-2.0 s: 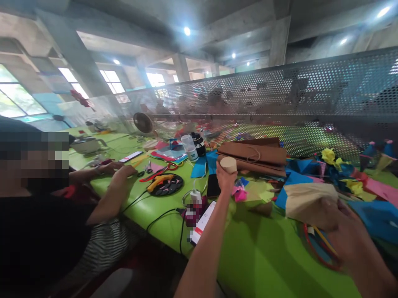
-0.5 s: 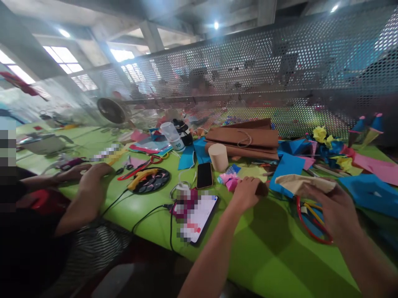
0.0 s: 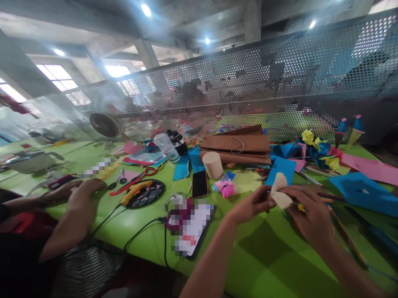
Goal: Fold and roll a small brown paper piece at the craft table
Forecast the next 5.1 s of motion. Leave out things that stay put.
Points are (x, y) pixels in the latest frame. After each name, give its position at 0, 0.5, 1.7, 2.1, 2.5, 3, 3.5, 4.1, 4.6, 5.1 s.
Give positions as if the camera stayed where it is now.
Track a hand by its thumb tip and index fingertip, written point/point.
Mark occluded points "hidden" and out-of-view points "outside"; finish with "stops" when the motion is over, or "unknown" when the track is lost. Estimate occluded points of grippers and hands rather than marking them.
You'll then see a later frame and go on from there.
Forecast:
beige tissue piece: (280, 192) (271, 192) (278, 201) (273, 197) (276, 195) (274, 192) hidden hidden hidden hidden
left hand: (277, 206)/(277, 193) (275, 203)/(276, 190) (272, 213)/(273, 202) (282, 212)/(276, 198) (282, 213)/(276, 194) (284, 209)/(277, 194) (282, 211)/(275, 196) (282, 209)/(273, 195) (283, 206)/(273, 193) (283, 216)/(279, 199)
right hand: (287, 200)/(282, 193) (281, 200)/(276, 192) (271, 210)/(270, 205) (276, 204)/(276, 197) (275, 205)/(270, 200) (280, 202)/(276, 190) (273, 208)/(271, 200) (276, 205)/(272, 193) (277, 205)/(271, 192) (273, 209)/(270, 207)

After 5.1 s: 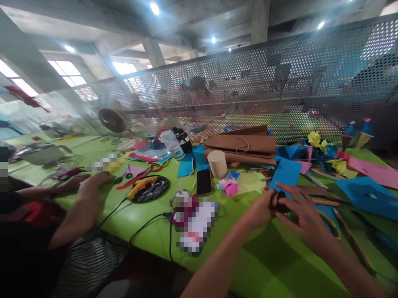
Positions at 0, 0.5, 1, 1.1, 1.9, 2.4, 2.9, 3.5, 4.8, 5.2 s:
right hand: (278, 210)/(275, 207) (283, 205)/(278, 197) (283, 207)/(277, 197) (283, 208)/(276, 198) (281, 209)/(276, 201) (280, 209)/(274, 199) (280, 208)/(276, 198) (277, 209)/(272, 198) (280, 207)/(275, 198) (279, 207)/(275, 199)

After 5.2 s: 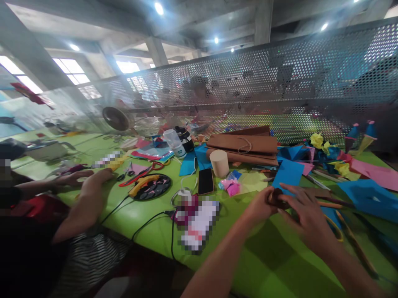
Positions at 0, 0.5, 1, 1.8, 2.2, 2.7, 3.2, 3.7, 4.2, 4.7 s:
left hand: (289, 215)/(279, 198) (288, 213)/(279, 199) (294, 214)/(282, 198) (290, 211)/(282, 200) (292, 213)/(286, 198) (292, 210)/(289, 192) (287, 206)/(282, 194) (289, 209)/(284, 195) (282, 199)/(277, 193) (284, 204)/(277, 198)
right hand: (281, 208)/(278, 200) (280, 208)/(277, 198) (277, 211)/(273, 198) (283, 203)/(284, 204) (285, 202)/(285, 203) (282, 204)/(281, 198) (283, 204)/(280, 191) (286, 202)/(281, 193) (294, 197)/(290, 186) (286, 201)/(281, 193)

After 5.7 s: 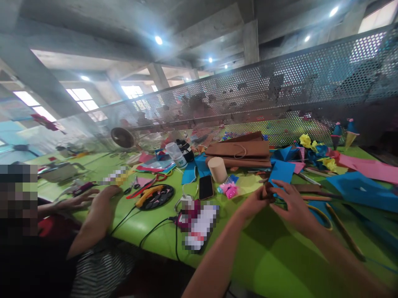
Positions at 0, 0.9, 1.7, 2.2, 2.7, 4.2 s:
small brown paper cone: (267, 191) (263, 203) (272, 223) stops
left hand: (278, 203)/(274, 189) (271, 209)/(268, 209) (266, 230)/(262, 210) unknown
right hand: (272, 202)/(267, 191) (300, 182)/(299, 173) (296, 183)/(296, 179) (299, 181)/(301, 176) (298, 207)/(295, 204) (288, 207)/(287, 210)

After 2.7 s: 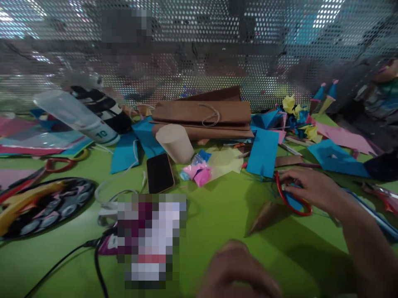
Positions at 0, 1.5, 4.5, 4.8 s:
small brown paper cone: (267, 215) (267, 215) (201, 211) (193, 236)
blue rectangular paper sheet: (263, 152) (263, 152) (311, 138) (314, 140)
left hand: outside/(273, 283) (274, 267)/(273, 242) (224, 209)/(224, 196) (209, 194)/(212, 180)
right hand: (286, 186)/(281, 182) (274, 186)/(272, 188) (296, 148)/(286, 144) (246, 154)/(239, 152)

